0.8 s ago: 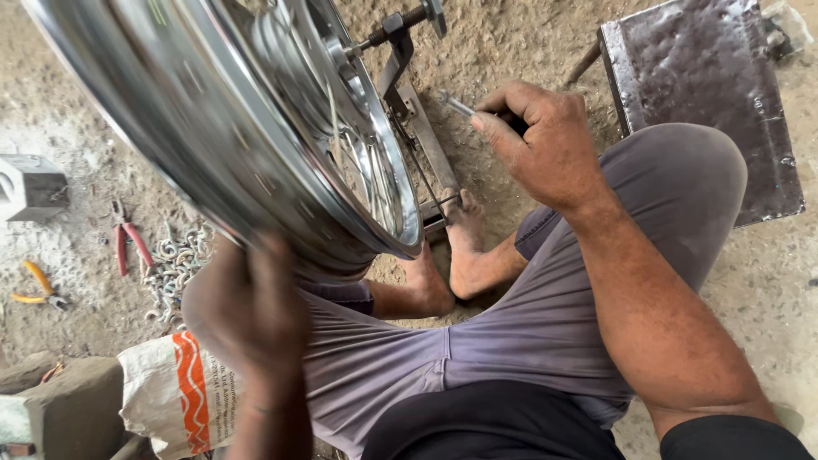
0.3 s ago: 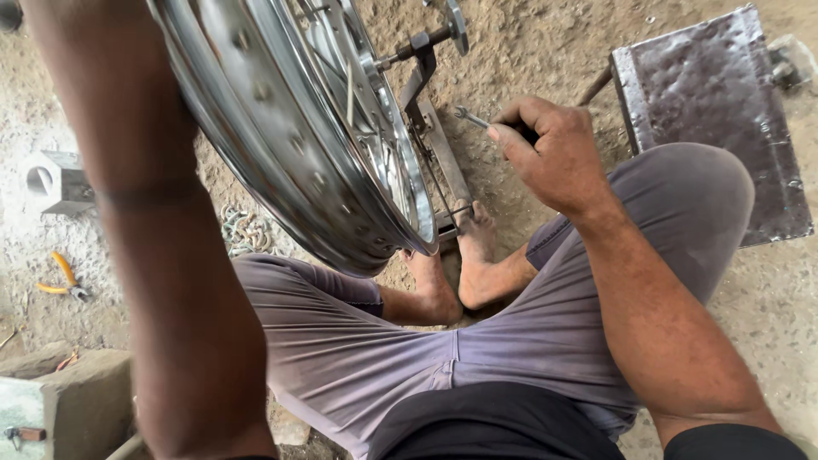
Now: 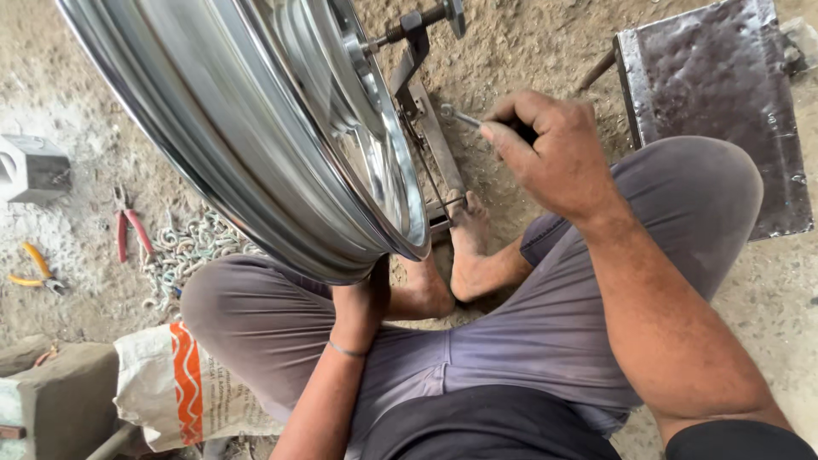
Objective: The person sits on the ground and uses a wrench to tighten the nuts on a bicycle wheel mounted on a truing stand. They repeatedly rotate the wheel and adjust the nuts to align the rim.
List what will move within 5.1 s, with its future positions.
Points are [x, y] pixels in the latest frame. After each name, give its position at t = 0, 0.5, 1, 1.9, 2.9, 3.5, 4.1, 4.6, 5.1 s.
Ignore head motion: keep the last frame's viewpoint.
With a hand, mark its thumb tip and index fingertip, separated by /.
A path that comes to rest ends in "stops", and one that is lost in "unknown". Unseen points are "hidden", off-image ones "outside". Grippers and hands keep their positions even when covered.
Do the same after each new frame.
chrome spoked wheel rim: [275, 128] [269, 131] [270, 131] [274, 134] [406, 124] [411, 95] [410, 95] [408, 92] [414, 91]
left hand: [369, 238]/[368, 217] [380, 244]/[382, 229] [384, 242]/[383, 227] [386, 240]/[387, 230] [384, 244]/[376, 229] [374, 245]/[368, 223] stops
right hand: [485, 127]/[487, 126] [492, 122]/[494, 118] [490, 122]/[493, 118] [486, 125]/[490, 121] [479, 130]/[477, 127] [463, 130]/[467, 137] [447, 136]/[455, 131] [445, 138]/[453, 123] [451, 131]/[461, 128]

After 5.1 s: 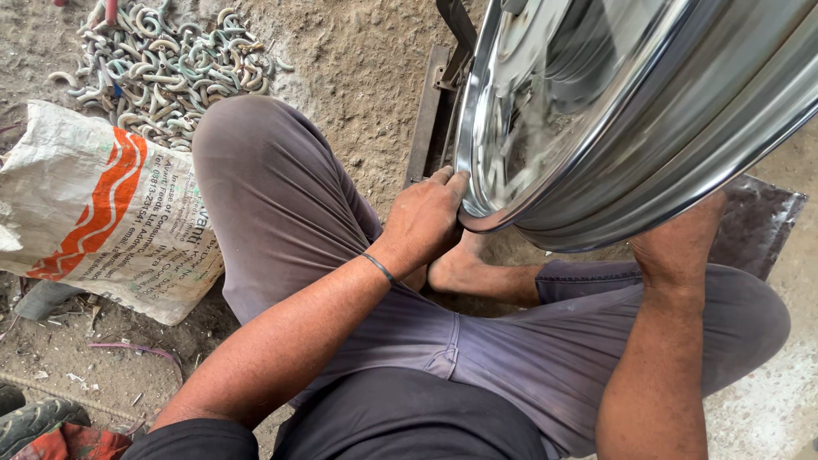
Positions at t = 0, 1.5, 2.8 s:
chrome spoked wheel rim: [624, 109] [612, 101] [478, 59]
left hand: [451, 206]/[462, 172] [468, 226]/[463, 212] [444, 224]/[447, 212]
right hand: [627, 168]/[633, 172] [619, 164]/[615, 170] [603, 177]/[607, 176]

